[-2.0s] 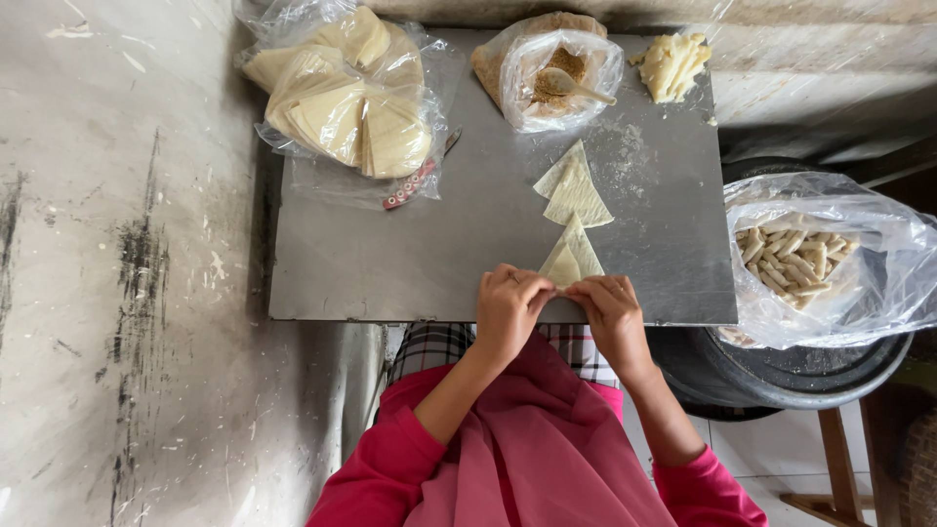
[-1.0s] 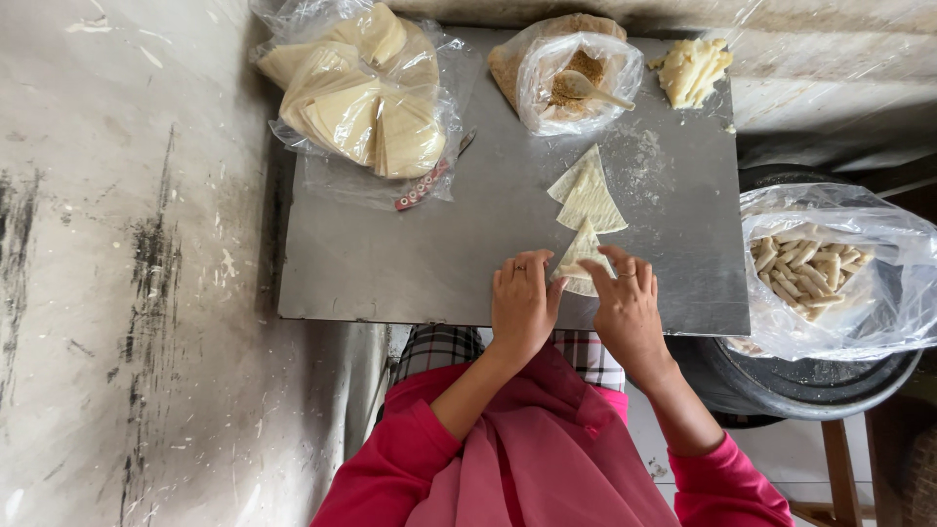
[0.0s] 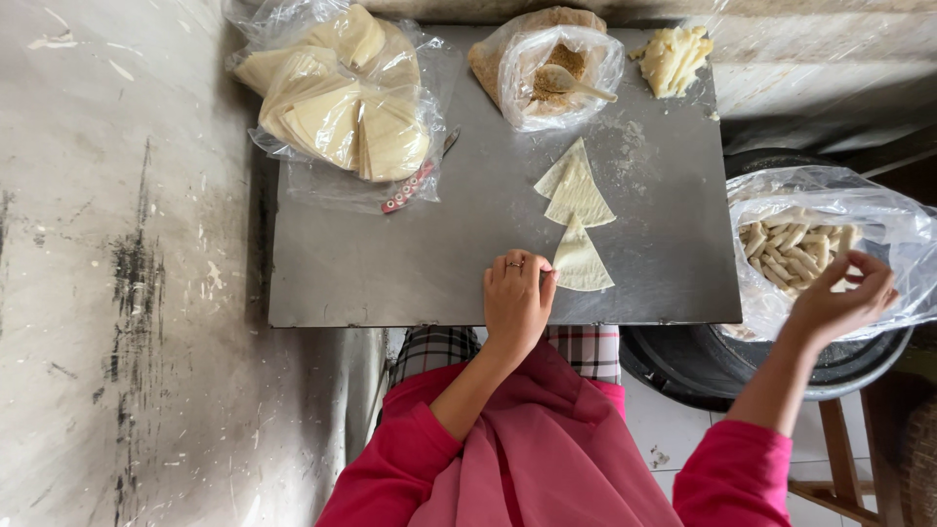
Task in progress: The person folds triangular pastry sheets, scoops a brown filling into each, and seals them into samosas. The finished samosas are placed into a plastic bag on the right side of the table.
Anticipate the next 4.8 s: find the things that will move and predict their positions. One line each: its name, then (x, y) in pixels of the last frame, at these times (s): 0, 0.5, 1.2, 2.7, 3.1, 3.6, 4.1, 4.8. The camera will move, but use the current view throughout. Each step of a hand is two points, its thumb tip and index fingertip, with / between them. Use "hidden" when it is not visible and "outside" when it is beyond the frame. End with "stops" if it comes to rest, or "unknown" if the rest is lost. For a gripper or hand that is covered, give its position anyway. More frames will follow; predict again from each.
small plastic spoon: (570, 83) (570, 83) (579, 90) (589, 280) (597, 102) (574, 71) stops
left hand: (555, 273)/(544, 267) (557, 272)/(543, 262) (551, 270)/(541, 257) (544, 279)/(536, 256) (543, 277)/(537, 253) (549, 288)/(544, 258) (556, 282)/(553, 279) (557, 257)/(553, 248)
right hand: (841, 252)/(846, 254) (624, 117)/(641, 101) (601, 101)/(595, 97) (628, 305)/(623, 295) (622, 130)/(624, 115) (601, 264)/(618, 259) (582, 296)/(598, 279) (590, 259)/(609, 256)

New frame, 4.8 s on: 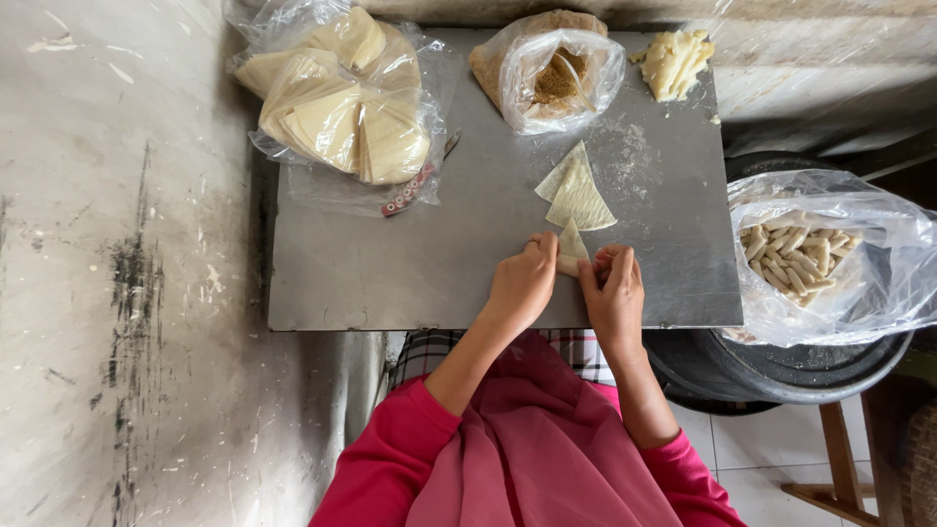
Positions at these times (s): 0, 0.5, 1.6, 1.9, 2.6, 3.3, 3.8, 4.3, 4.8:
small plastic spoon: (568, 73) (568, 73) (568, 73) (568, 73) (568, 73) (565, 77) (567, 84) (576, 89) (566, 232)
triangular pastry sheet: (571, 255) (567, 253) (562, 271) (559, 250) (824, 242) hidden hidden hidden hidden
triangular pastry sheet: (580, 201) (580, 201) (580, 201) (580, 201) (580, 201) (573, 215) (565, 214) (561, 217) (539, 245)
left hand: (550, 258)/(546, 250) (555, 266)/(547, 265) (548, 269)/(536, 260) (545, 257)/(525, 238) (578, 248)/(569, 224) (549, 229)/(537, 222) (544, 229)/(535, 220) (540, 234)/(533, 220) (517, 257)/(506, 243)
right hand: (583, 261)/(602, 257) (582, 271)/(588, 267) (584, 287)/(571, 274) (590, 265)/(572, 223) (839, 250)/(836, 256) (571, 100)/(576, 85) (593, 97)/(587, 93) (608, 104)/(600, 98) (612, 242)/(602, 233)

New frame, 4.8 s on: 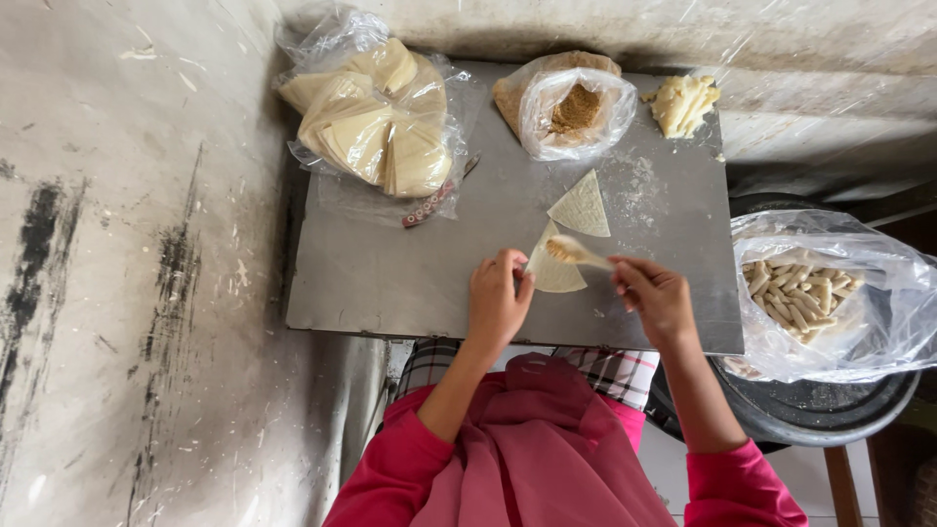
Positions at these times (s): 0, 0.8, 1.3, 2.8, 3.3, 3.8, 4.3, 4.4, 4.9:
small plastic spoon: (580, 255) (571, 270) (590, 113) stops
triangular pastry sheet: (553, 265) (552, 265) (552, 265) (549, 251) (551, 254) (547, 253) (550, 265) (554, 265) (562, 235)
left hand: (532, 276)/(522, 261) (528, 285)/(518, 257) (529, 288)/(519, 246) (536, 269)/(537, 268) (542, 264)/(532, 261) (539, 267)/(533, 265) (545, 267)/(526, 255) (538, 261)/(516, 247) (540, 243)/(528, 229)
right hand: (625, 268)/(615, 259) (620, 290)/(613, 283) (593, 179)/(601, 147) (565, 268)/(566, 263) (560, 268)/(573, 266) (556, 268)/(557, 260) (579, 303)/(556, 276) (577, 298)/(560, 264) (575, 247)/(568, 219)

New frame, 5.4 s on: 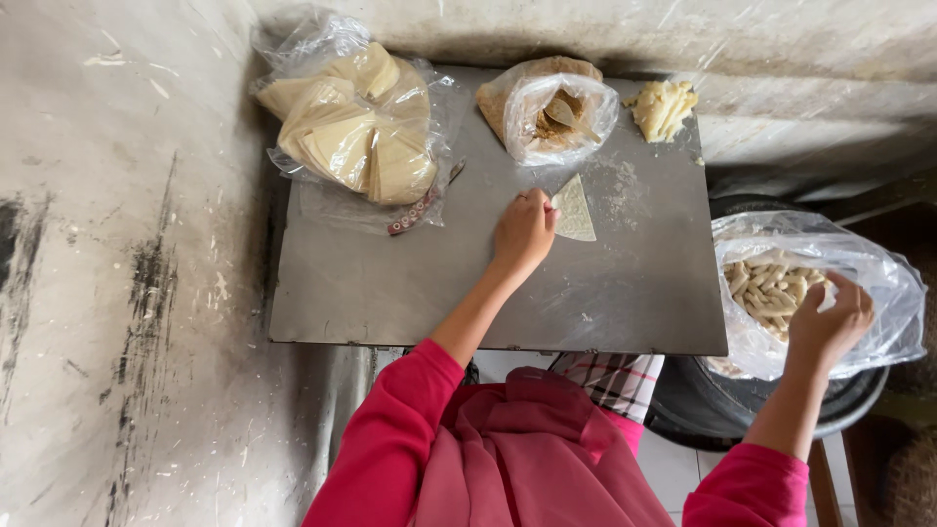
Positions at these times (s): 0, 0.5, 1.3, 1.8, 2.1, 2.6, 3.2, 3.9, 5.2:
small plastic spoon: (571, 119) (571, 123) (583, 136) (556, 255) (548, 270) (570, 128) stops
triangular pastry sheet: (572, 212) (568, 230) (533, 248) (535, 251) (535, 251) (535, 251) (537, 248) (533, 246) (530, 241)
left hand: (558, 210)/(545, 206) (545, 224)/(539, 211) (514, 255)/(503, 238) (512, 259)/(501, 242) (511, 261)/(500, 244) (512, 265)/(503, 237) (520, 273)/(522, 261) (521, 262)/(520, 260) (520, 255)/(518, 253)
right hand: (828, 286)/(828, 277) (578, 139)/(590, 128) (617, 147)/(610, 142) (590, 266)/(587, 256) (586, 290)/(577, 279) (584, 153)/(587, 127) (551, 264)/(562, 255) (542, 272)/(545, 256) (541, 256)/(541, 248)

